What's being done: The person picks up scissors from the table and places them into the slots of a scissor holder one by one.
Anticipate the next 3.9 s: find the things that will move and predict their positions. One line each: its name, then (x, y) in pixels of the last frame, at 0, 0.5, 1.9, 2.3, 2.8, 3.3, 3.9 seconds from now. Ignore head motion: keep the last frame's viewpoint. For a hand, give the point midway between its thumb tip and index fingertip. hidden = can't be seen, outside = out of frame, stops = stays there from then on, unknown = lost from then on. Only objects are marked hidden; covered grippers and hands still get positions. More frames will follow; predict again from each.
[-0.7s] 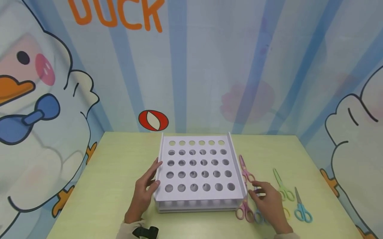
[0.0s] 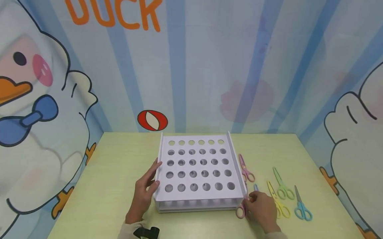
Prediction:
pink scissors: (244, 205) (243, 205) (244, 202) (248, 192) (250, 186) (253, 181) (253, 178)
right hand: (243, 193) (242, 194) (244, 191) (246, 188) (246, 183) (248, 178) (248, 173)

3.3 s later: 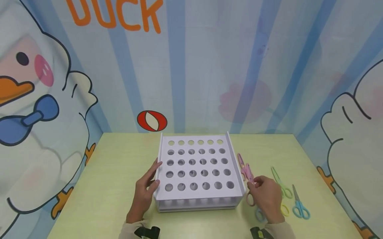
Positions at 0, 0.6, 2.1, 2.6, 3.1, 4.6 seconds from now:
pink scissors: (251, 180) (252, 177) (241, 179) (238, 179) (234, 179) (219, 179)
right hand: (246, 177) (247, 173) (240, 171) (234, 172) (226, 174) (215, 179)

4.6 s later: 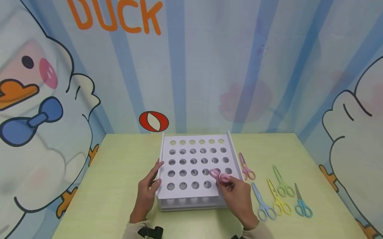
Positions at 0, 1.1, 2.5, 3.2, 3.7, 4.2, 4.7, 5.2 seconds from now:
right hand: (216, 178) (222, 179) (253, 175) (255, 188) (255, 194) stops

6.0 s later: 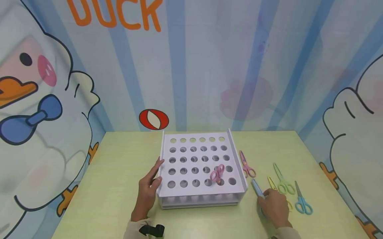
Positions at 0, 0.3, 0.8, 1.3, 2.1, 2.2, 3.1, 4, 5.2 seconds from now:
light blue scissors: (262, 199) (261, 195) (259, 186) (259, 185) (264, 181) (265, 180) (263, 170) (251, 164) (232, 151)
right hand: (257, 191) (255, 188) (252, 180) (254, 177) (259, 171) (261, 170) (258, 171) (240, 164) (228, 155)

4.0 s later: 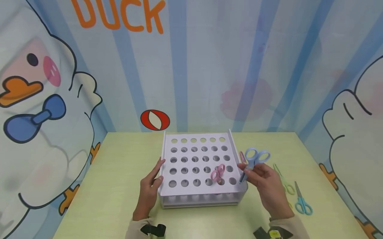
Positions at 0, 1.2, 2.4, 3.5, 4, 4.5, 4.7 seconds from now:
light blue scissors: (251, 164) (232, 152) (218, 165) stops
right hand: (241, 164) (228, 155) (220, 158) (235, 149) (241, 149) (242, 156) (241, 157)

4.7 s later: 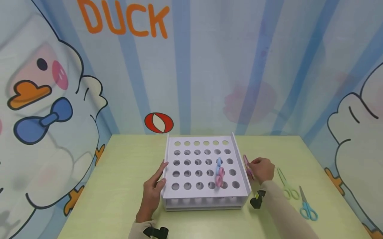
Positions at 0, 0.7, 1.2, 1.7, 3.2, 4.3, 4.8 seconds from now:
pink scissors: (249, 169) (248, 166) (247, 166) (251, 165) (252, 145) (235, 146) (230, 149)
right hand: (244, 160) (244, 167) (246, 168) (246, 163) (248, 145) (233, 145) (228, 146)

